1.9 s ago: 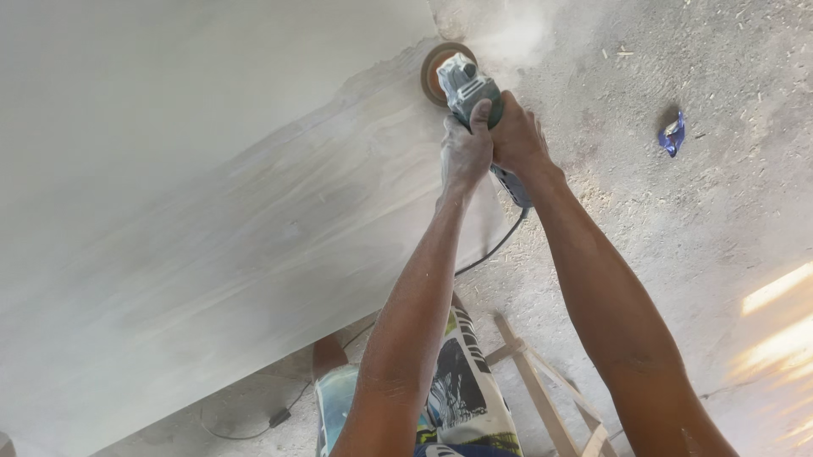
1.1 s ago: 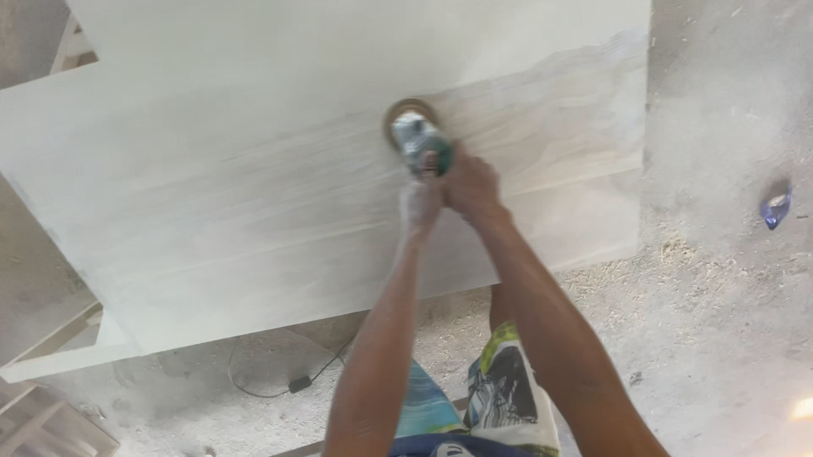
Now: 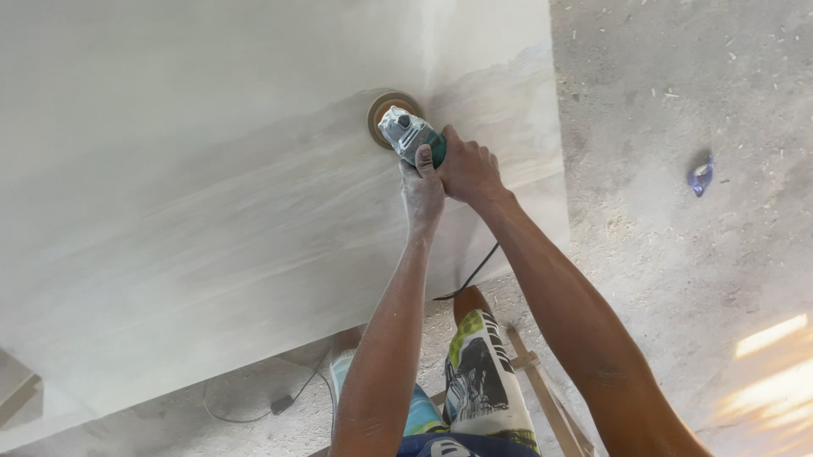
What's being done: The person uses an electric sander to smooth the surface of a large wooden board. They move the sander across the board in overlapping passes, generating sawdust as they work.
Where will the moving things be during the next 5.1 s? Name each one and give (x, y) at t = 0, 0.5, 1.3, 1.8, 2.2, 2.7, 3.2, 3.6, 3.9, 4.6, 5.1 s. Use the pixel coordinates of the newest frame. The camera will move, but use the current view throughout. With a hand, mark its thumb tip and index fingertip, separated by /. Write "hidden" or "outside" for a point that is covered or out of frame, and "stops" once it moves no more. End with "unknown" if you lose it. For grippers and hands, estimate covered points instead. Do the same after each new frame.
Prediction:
teal corded electric disc sander: (418, 143) (503, 124) (435, 123) (182, 206) (333, 157) (472, 108) (550, 75) (389, 132) (233, 200) (425, 139) (416, 152)
left hand: (423, 146)/(412, 145) (512, 126)/(490, 135) (439, 127)/(428, 140) (181, 218)/(209, 207) (333, 158)/(342, 158) (478, 108)/(462, 119) (567, 70)/(531, 93) (397, 144)/(384, 139) (234, 212)/(264, 212) (427, 134)/(422, 142) (409, 151)/(408, 155)
right hand: (410, 161)/(445, 151) (495, 142)/(522, 134) (433, 140)/(458, 127) (208, 226)/(223, 201) (334, 179)/(362, 157) (470, 131)/(495, 116) (543, 90)/(557, 81) (374, 144)/(399, 138) (236, 229)/(262, 199) (426, 153)/(449, 140) (410, 163)/(427, 153)

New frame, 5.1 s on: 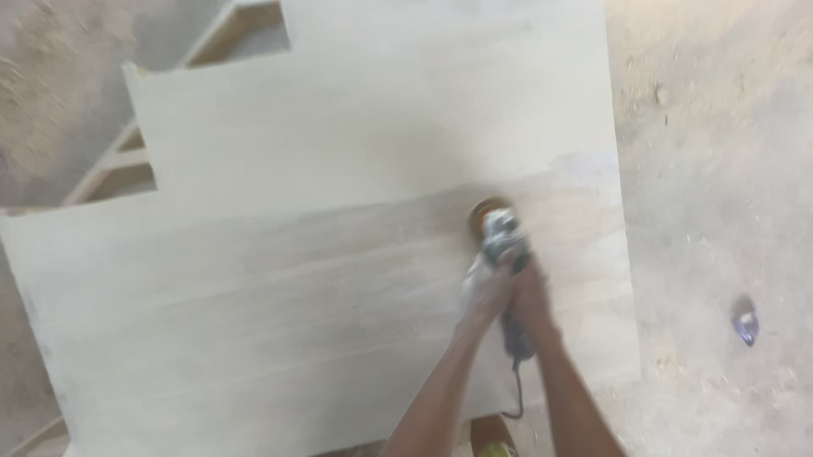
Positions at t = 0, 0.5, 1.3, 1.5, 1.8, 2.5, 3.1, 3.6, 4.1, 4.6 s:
teal corded electric disc sander: (506, 250) (325, 279) (541, 241) (582, 238) (631, 223) (262, 268) (428, 217) (512, 203) (586, 193) (628, 193)
left hand: (508, 247)/(496, 252) (322, 295)/(336, 291) (548, 243)/(530, 249) (595, 240)/(565, 243) (647, 219)/(603, 234) (265, 274)/(272, 271) (436, 216)/(428, 229) (529, 201)/(509, 217) (608, 190)/(577, 207) (644, 195)/(603, 208)
right hand: (499, 259)/(511, 254) (330, 303)/(353, 282) (535, 249)/(559, 252) (584, 242)/(592, 250) (617, 230)/(622, 228) (269, 278)/(295, 269) (432, 229)/(449, 223) (519, 218)/(532, 210) (588, 206)/(594, 201) (622, 210)/(620, 210)

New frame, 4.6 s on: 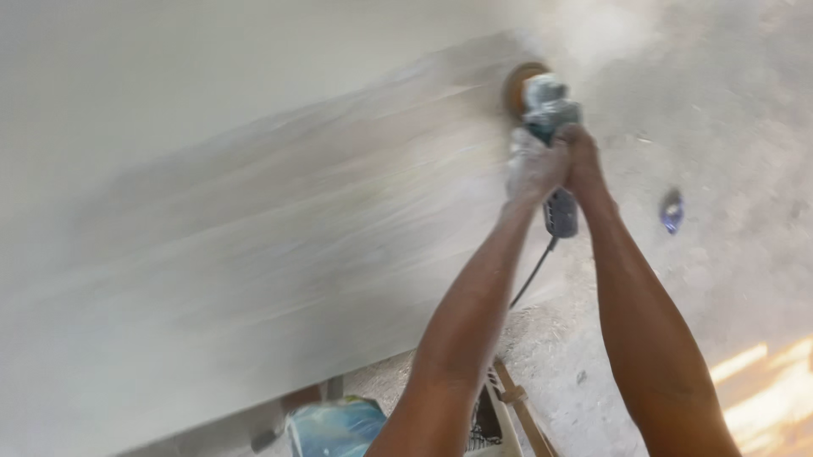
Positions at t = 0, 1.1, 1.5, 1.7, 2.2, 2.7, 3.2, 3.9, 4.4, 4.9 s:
teal corded electric disc sander: (553, 122) (171, 237) (325, 213) (363, 201) (471, 167) (564, 154) (360, 243) (456, 210) (537, 170) (109, 221)
left hand: (566, 127)/(527, 141) (170, 242)/(181, 237) (330, 214)/(328, 217) (371, 203)/(365, 207) (487, 170)/(463, 178) (582, 156)/(539, 164) (371, 249)/(360, 244) (472, 217)/(450, 209) (549, 178)/(513, 181) (112, 220)/(159, 236)
right hand: (547, 140)/(547, 139) (180, 248)/(202, 230) (330, 229)/(349, 212) (371, 215)/(388, 202) (474, 183)/(489, 175) (552, 168)/(557, 160) (373, 259)/(392, 238) (469, 218)/(479, 213) (519, 182)/(524, 176) (115, 263)/(123, 211)

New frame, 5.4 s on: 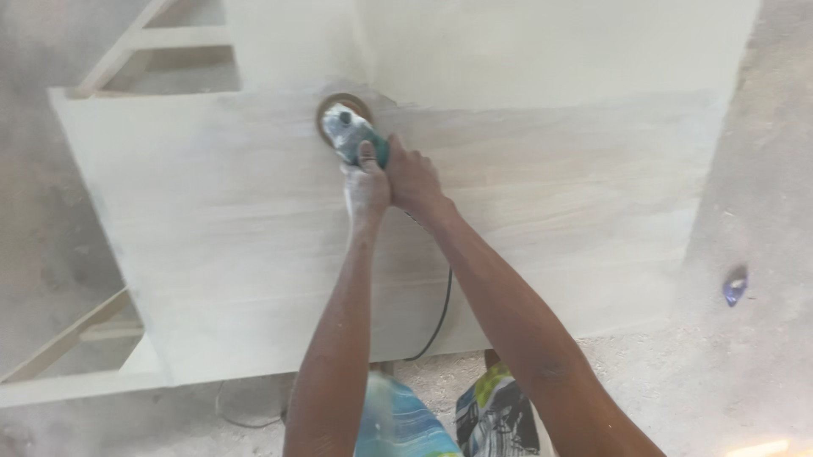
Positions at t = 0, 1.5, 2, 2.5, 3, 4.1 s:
teal corded electric disc sander: (362, 146) (725, 127) (694, 201) (616, 117) (276, 140) (363, 111)
left hand: (361, 140)/(349, 155) (758, 125)/(695, 137) (719, 203)/(663, 200) (631, 120)/(584, 128) (274, 136)/(275, 142) (370, 111)/(354, 129)
right hand: (371, 170)/(389, 146) (709, 147)/(718, 147) (689, 218)/(696, 215) (620, 138)/(630, 141) (282, 157)/(309, 144) (343, 124)/(356, 126)

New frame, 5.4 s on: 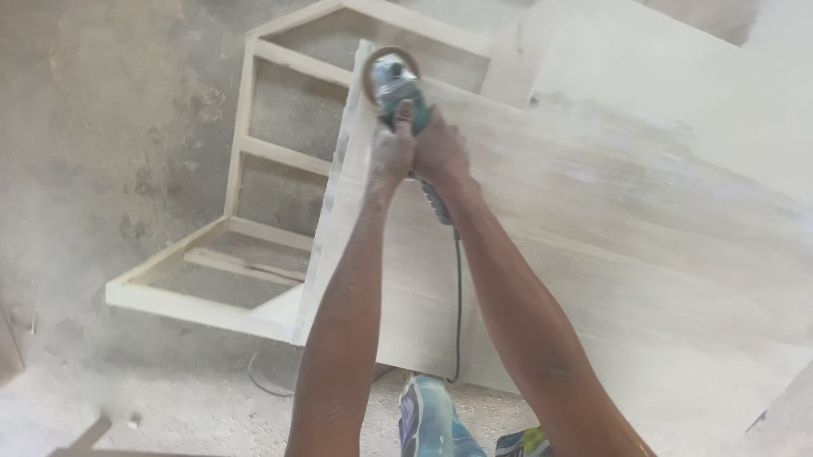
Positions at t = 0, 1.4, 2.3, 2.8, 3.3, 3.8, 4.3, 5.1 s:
teal corded electric disc sander: (403, 105) (616, 205) (455, 188) (595, 212) (423, 169) (469, 201) (575, 234) (482, 195)
left hand: (408, 102)/(397, 112) (611, 210)/(572, 203) (461, 188)/(444, 179) (608, 220)/(568, 216) (432, 175)/(415, 175) (479, 203)/(458, 196) (592, 237)/(559, 237) (492, 194)/(465, 193)
right hand: (397, 127)/(426, 120) (594, 214)/(601, 213) (455, 200)/(479, 199) (586, 222)/(597, 221) (428, 192)/(446, 179) (475, 211)/(495, 211) (573, 248)/(590, 247) (486, 209)/(499, 198)

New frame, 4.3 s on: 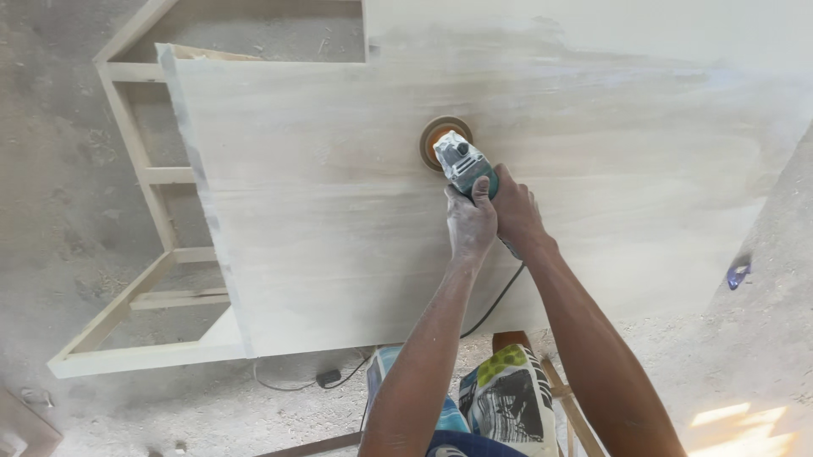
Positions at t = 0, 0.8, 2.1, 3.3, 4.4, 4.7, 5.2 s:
teal corded electric disc sander: (471, 174) (368, 165) (282, 150) (300, 193) (386, 161) (301, 191) (436, 139)
left hand: (483, 174)/(462, 181) (372, 162)/(357, 166) (285, 147)/(286, 149) (303, 194)/(304, 191) (391, 163)/(384, 171) (305, 193)/(306, 188) (437, 148)/(415, 150)
right hand: (471, 190)/(491, 183) (373, 179)/(387, 162) (280, 168)/(310, 158) (310, 205)/(335, 195) (386, 177)/(400, 169) (317, 207)/(337, 193) (413, 162)/(433, 154)

